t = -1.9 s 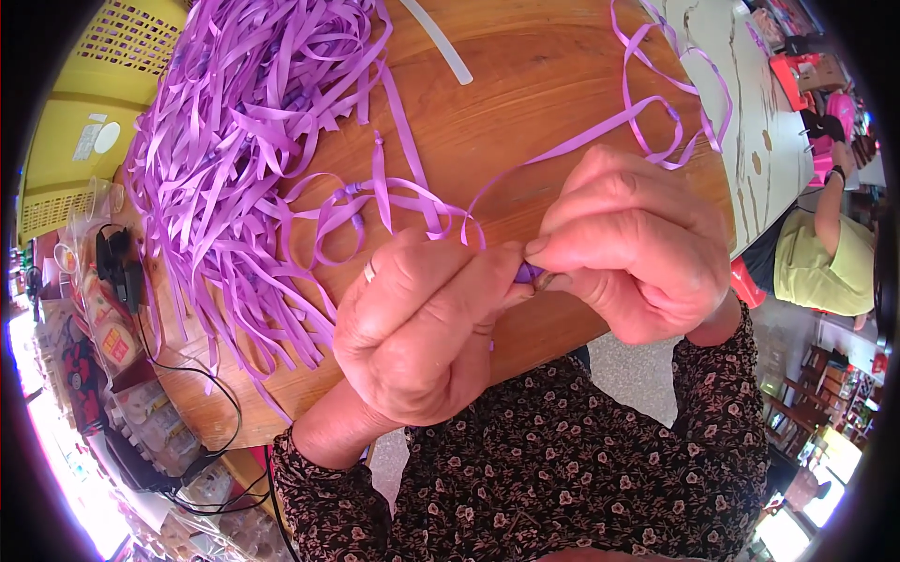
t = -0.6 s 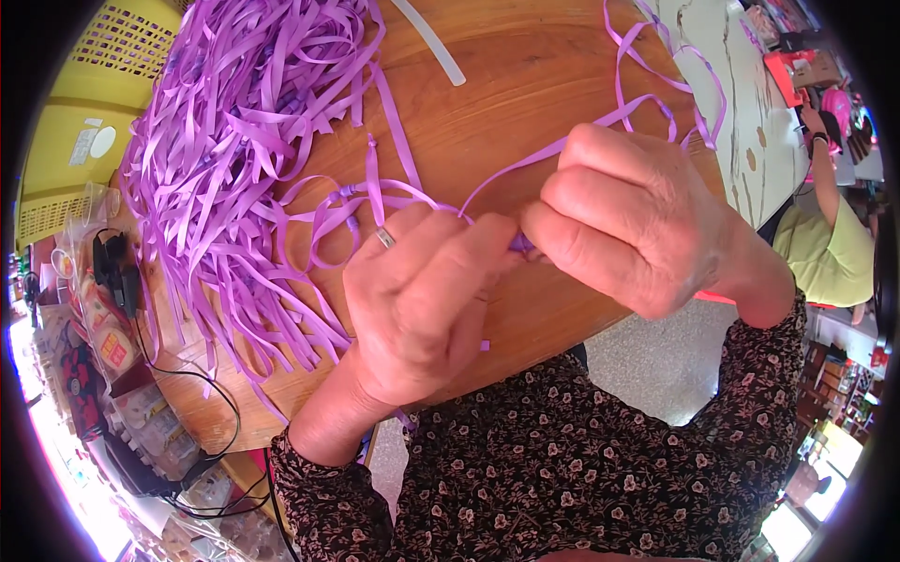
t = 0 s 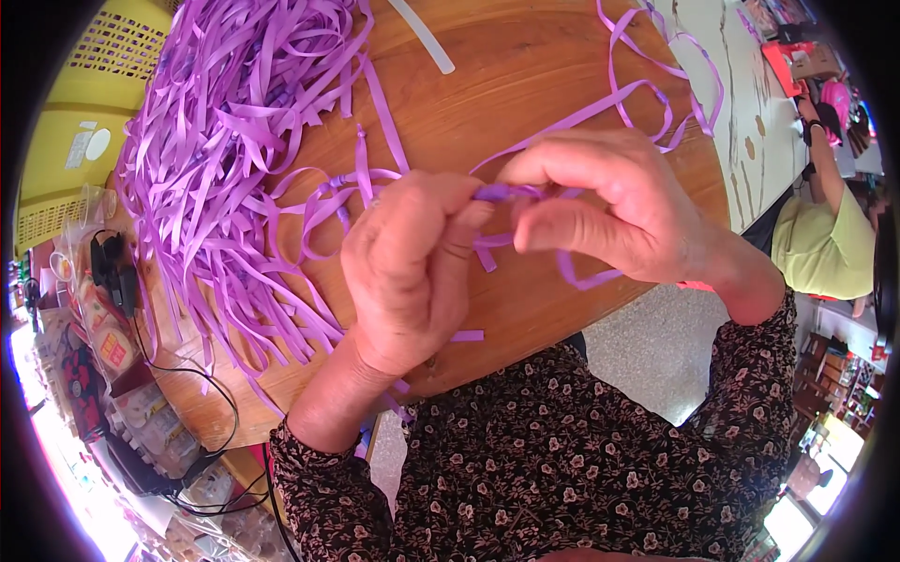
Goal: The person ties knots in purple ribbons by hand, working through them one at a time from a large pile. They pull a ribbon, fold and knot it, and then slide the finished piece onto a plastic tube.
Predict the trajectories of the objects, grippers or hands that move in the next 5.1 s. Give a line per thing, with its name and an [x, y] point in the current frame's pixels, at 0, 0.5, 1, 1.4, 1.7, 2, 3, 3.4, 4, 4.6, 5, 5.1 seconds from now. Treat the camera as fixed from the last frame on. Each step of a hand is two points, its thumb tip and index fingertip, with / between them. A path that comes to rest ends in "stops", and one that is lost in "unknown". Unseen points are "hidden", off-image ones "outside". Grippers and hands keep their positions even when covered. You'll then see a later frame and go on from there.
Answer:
purple ribbon with clasp: [499, 192] [484, 203] [502, 239] [475, 189] [481, 203] [496, 224] [491, 183] [471, 184] [487, 202] [506, 263] [485, 207] [489, 211]
left hand: [479, 223]/[484, 197] [479, 212]/[473, 197] [480, 263]/[490, 219] [465, 201]/[463, 193] [469, 209]/[467, 202] [490, 227]/[484, 219] [482, 203]/[486, 194] [456, 201]/[467, 181] [479, 213]/[473, 203] [500, 272]/[502, 270] [477, 228]/[503, 222] [477, 237]/[502, 217]
right hand: [522, 246]/[510, 212] [518, 215]/[514, 171] [510, 245]/[516, 249] [514, 224]/[502, 151] [513, 214]/[501, 170] [523, 230]/[520, 196] [528, 206]/[506, 200] [498, 204]/[472, 148] [516, 214]/[508, 171] [550, 278]/[532, 247] [510, 215]/[487, 180] [514, 210]/[487, 173]

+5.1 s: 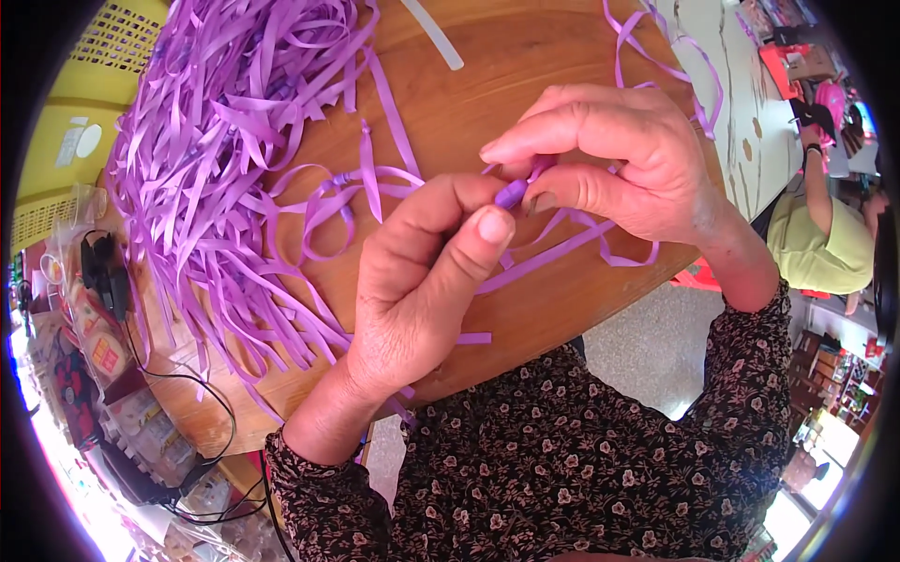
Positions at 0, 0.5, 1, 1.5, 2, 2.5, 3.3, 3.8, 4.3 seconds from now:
purple ribbon with clasp: [512, 192] [578, 93] [705, 81] stops
purple ribbon with clasp: [340, 180] [340, 180] [361, 160] [353, 133] [266, 159] [270, 134] [437, 92] [410, 152] [420, 144]
left hand: [497, 221]/[522, 201] [476, 184]/[467, 139] [340, 137]/[326, 129] [346, 133]/[337, 130] [188, 131]/[196, 122] [60, 212]/[70, 197] [416, 127]/[421, 104] [389, 120]/[382, 63] [393, 140]/[401, 92]
right hand: [531, 195]/[505, 156] [616, 91]/[595, 72] [767, 30]/[771, 7] [513, 115]/[495, 86] [362, 173]/[323, 131] [492, 74]/[473, 63] [470, 81]/[444, 49] [429, 136]/[426, 107] [435, 160]/[437, 120]

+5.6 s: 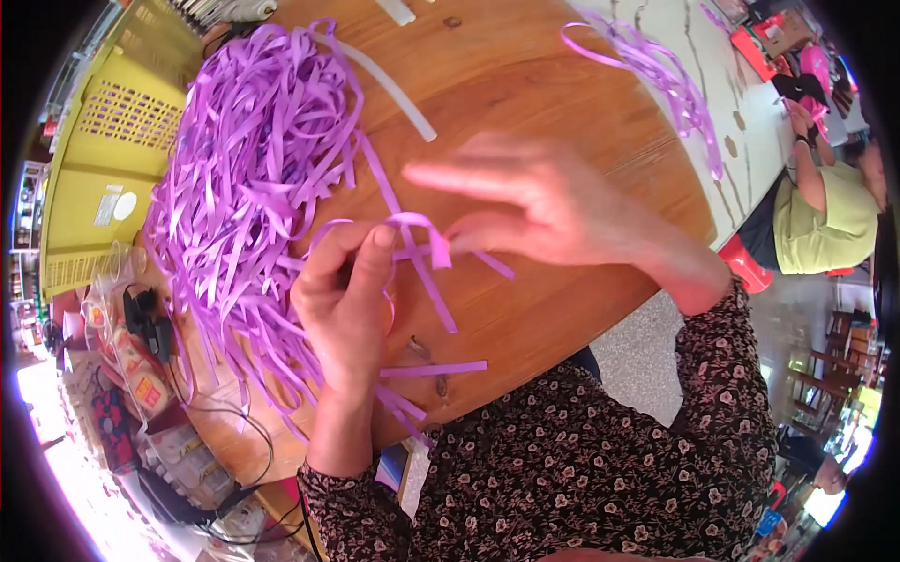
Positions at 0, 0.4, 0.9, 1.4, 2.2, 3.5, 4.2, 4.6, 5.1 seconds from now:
purple ribbon with clasp: [415, 225] [366, 243] [370, 234] [395, 226] [402, 241] [391, 234] [402, 232] [411, 237] [403, 236]
left hand: [375, 239]/[376, 234] [371, 239]/[356, 194] [362, 243]/[372, 227] [378, 234]/[380, 229] [383, 234]/[376, 222] [391, 242]/[393, 232] [400, 238]/[401, 233] [409, 248]/[405, 238] [395, 252]/[393, 232]
right hand: [457, 232]/[414, 184] [427, 230]/[403, 208] [414, 250]/[421, 230] [434, 197]/[408, 172] [432, 267]/[400, 251] [431, 248]/[401, 228] [430, 247]/[416, 216] [429, 221]/[422, 228] [422, 234]/[404, 218]

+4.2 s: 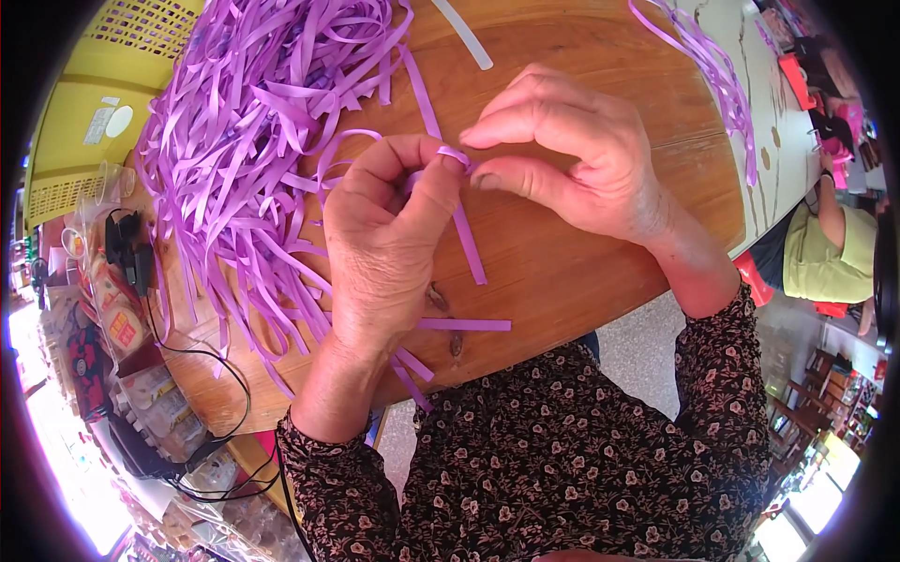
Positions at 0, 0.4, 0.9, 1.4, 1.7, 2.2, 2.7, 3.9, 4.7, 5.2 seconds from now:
purple ribbon with clasp: [453, 155] [472, 157] [465, 152] [471, 157] [479, 155] [475, 157] [441, 165] [507, 58] [433, 173] [429, 105]
left hand: [451, 160]/[450, 156] [466, 171]/[462, 158] [451, 171]/[452, 147] [459, 176]/[460, 153] [475, 187]/[466, 151] [459, 183]/[460, 163] [451, 179]/[458, 158] [403, 168]/[396, 131] [410, 152]/[421, 145] [292, 173]/[296, 153]
right hand: [485, 177]/[480, 135] [499, 143]/[485, 151] [488, 156]/[476, 129] [505, 162]/[503, 154] [514, 147]/[517, 138] [512, 157]/[514, 149] [495, 200]/[469, 142] [737, 6]/outside [468, 173]/[437, 111] [569, 96]/[566, 78]

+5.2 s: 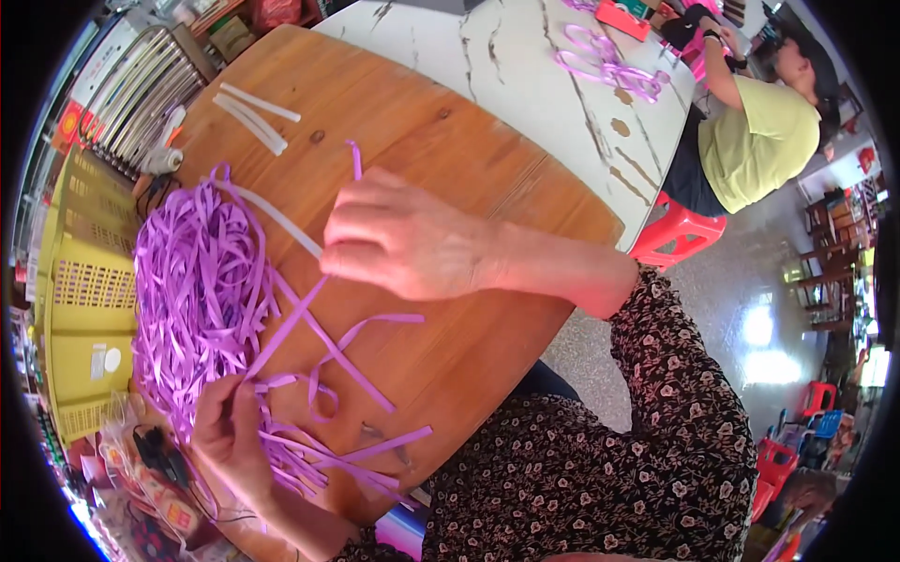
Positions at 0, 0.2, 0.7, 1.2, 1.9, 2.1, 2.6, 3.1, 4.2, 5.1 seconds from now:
purple ribbon with clasp: [288, 326] [304, 284] [339, 253] [333, 256] [340, 335] [311, 359] [295, 375] [303, 384] [301, 371] [306, 371]
left hand: [244, 389]/[240, 377] [201, 415]/[197, 403] [157, 454]/[162, 448] [157, 453]/[150, 434] [230, 387]/[224, 376] [270, 366]/[264, 347] [293, 386]/[283, 362] [310, 392]/[297, 373] [305, 387]/[296, 376] [313, 386]/[304, 378]
right hand: [359, 272]/[347, 264] [433, 184]/[421, 177] [536, 126]/[535, 117] [554, 101]/[540, 96] [406, 134]/[390, 132] [323, 293]/[304, 285] [309, 367]/[281, 356] [322, 380]/[288, 378] [322, 363]/[300, 355] [322, 366]/[300, 360]

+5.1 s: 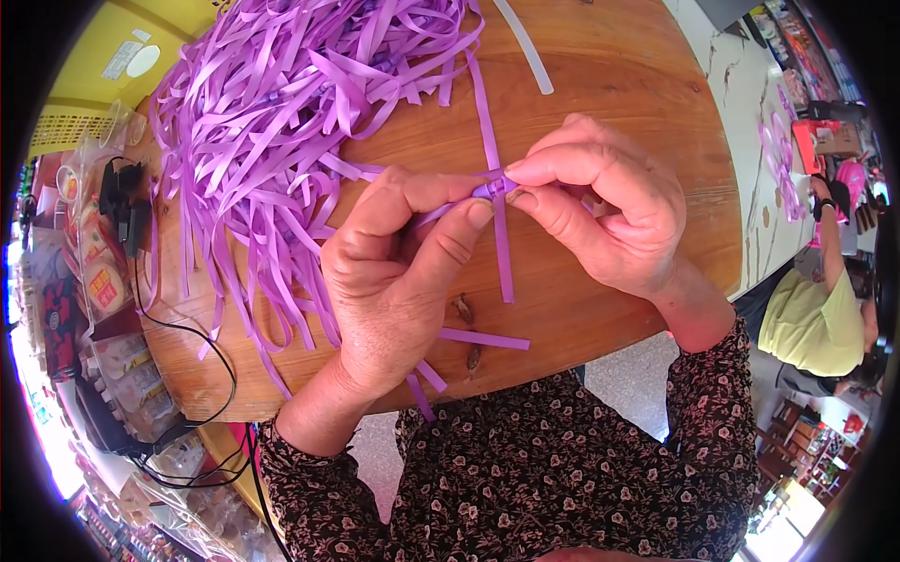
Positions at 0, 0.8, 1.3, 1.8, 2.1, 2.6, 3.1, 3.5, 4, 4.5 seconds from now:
purple ribbon with clasp: [495, 187] [494, 198] [501, 217] [501, 207] [503, 211] [502, 205] [505, 225] [506, 235] [498, 199] [497, 195]
left hand: [478, 211]/[477, 194] [479, 218]/[472, 204] [473, 236]/[477, 218] [486, 227]/[481, 216] [484, 228]/[480, 213] [484, 225]/[480, 208] [490, 237]/[485, 229] [493, 243]/[491, 229] [479, 213]/[482, 206] [482, 214]/[487, 195]
right hand: [518, 196]/[520, 168] [520, 201]/[520, 178] [520, 224]/[523, 195] [520, 221]/[524, 191] [523, 220]/[526, 196] [523, 223]/[525, 196] [524, 236]/[527, 206] [523, 250]/[529, 224] [510, 215]/[494, 163] [522, 208]/[513, 172]

